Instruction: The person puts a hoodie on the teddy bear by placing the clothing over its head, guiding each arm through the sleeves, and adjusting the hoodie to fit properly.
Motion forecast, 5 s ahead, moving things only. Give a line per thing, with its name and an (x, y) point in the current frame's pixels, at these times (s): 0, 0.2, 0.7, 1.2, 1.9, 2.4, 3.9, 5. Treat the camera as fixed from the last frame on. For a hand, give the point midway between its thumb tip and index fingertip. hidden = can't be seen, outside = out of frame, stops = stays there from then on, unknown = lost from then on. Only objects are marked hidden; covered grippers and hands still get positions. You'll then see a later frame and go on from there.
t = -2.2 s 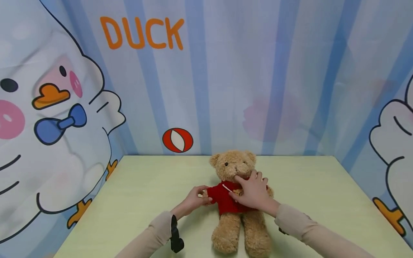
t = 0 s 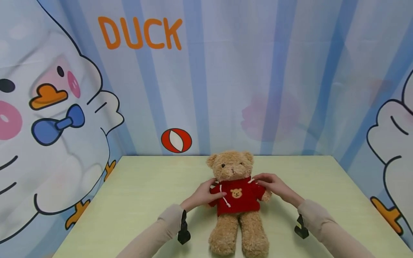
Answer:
tan teddy bear: (237, 202) (237, 202) (237, 203) (237, 203) (237, 193) stops
small red hoodie: (237, 196) (237, 197) (237, 198) (238, 197) (238, 188) stops
left hand: (223, 181) (223, 186) (225, 191) (215, 184) (213, 180) (213, 182) (226, 199) (226, 195)
right hand: (251, 175) (249, 178) (250, 195) (258, 180) (256, 173) (258, 185) (251, 198) (248, 191)

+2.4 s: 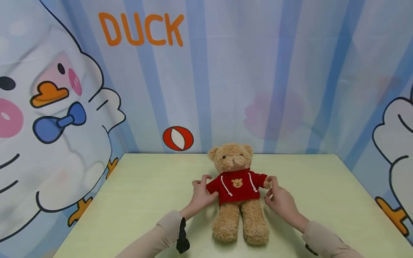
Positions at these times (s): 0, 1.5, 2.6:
left hand: (214, 181) (227, 198) (227, 193)
right hand: (259, 184) (253, 197) (250, 190)

